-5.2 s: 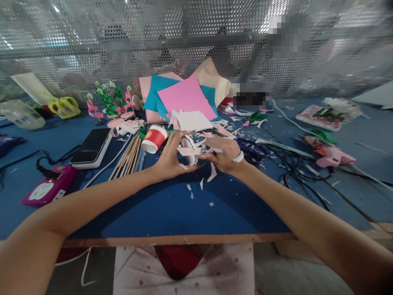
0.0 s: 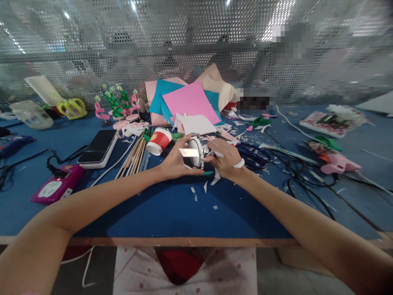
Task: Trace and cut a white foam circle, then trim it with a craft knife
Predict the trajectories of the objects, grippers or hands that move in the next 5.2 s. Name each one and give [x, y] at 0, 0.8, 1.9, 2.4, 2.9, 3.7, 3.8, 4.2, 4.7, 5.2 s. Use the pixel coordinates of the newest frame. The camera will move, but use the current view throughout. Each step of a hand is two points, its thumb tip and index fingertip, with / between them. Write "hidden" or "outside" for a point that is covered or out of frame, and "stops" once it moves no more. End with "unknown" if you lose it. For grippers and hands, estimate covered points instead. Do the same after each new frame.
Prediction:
left hand: [203, 173]/[198, 137] [200, 173]/[197, 139] [200, 174]/[198, 144] [201, 170]/[197, 138] [200, 172]/[203, 140] [201, 175]/[203, 136] [203, 178]/[201, 135] [204, 182]/[205, 137] [206, 177]/[211, 144] [205, 175]/[199, 139]
right hand: [204, 161]/[204, 153] [202, 163]/[201, 154] [200, 162]/[201, 153] [207, 158]/[204, 149] [204, 160]/[204, 154] [205, 158]/[204, 154] [205, 157]/[203, 153] [204, 160]/[200, 153] [203, 161]/[197, 158] [202, 158]/[200, 153]

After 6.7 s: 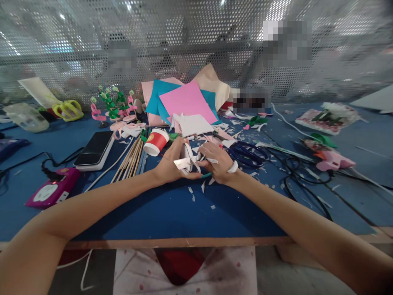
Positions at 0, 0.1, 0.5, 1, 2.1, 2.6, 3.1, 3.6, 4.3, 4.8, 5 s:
white-handled metal scissors: [197, 160] [197, 160] [198, 157] [201, 151] [199, 151] [198, 155] [197, 155] [200, 152] [199, 155] [200, 151] [199, 152]
left hand: [203, 176]/[191, 149] [202, 177]/[193, 150] [201, 178]/[201, 154] [200, 170]/[194, 141] [200, 168]/[188, 138] [199, 169]/[192, 139] [196, 172]/[194, 143] [199, 173]/[195, 143] [199, 175]/[196, 142] [199, 170]/[191, 139] [199, 173]/[193, 142]
right hand: [198, 164]/[196, 159] [197, 164]/[195, 159] [198, 161]/[195, 158] [200, 156]/[198, 153] [200, 156]/[197, 155] [199, 159]/[197, 156] [199, 159]/[196, 156] [201, 157]/[197, 155] stops

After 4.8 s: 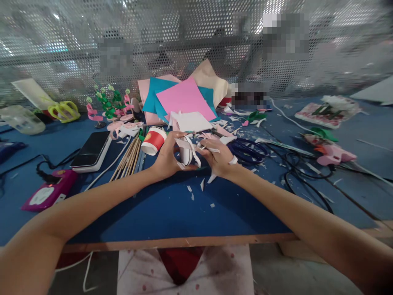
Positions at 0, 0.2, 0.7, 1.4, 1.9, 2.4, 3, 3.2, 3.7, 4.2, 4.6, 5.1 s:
left hand: [197, 168]/[188, 137] [198, 171]/[191, 140] [198, 169]/[190, 137] [198, 161]/[186, 134] [197, 160]/[180, 137] [197, 160]/[180, 141] [199, 164]/[186, 138] [198, 165]/[188, 134] [200, 165]/[185, 134] [201, 168]/[190, 135] [200, 170]/[191, 136] [201, 166]/[189, 136]
right hand: [201, 152]/[198, 153] [200, 154]/[197, 153] [202, 146]/[200, 150] [199, 153]/[199, 150] [198, 154]/[196, 151] [197, 154]/[195, 151] [196, 155]/[195, 152] [199, 158]/[197, 151] [198, 158]/[197, 153] [198, 160]/[196, 155] [194, 159]/[193, 155] [198, 157]/[195, 152]

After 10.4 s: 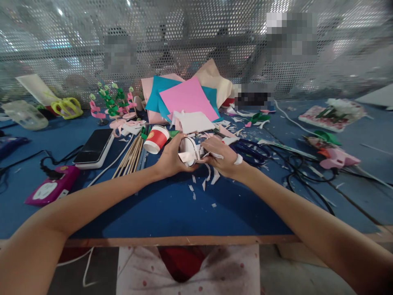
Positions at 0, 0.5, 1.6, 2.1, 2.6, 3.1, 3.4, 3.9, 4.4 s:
left hand: [199, 165]/[191, 141] [196, 166]/[190, 142] [198, 163]/[188, 137] [200, 166]/[193, 137] [199, 165]/[195, 135] [201, 168]/[196, 136] stops

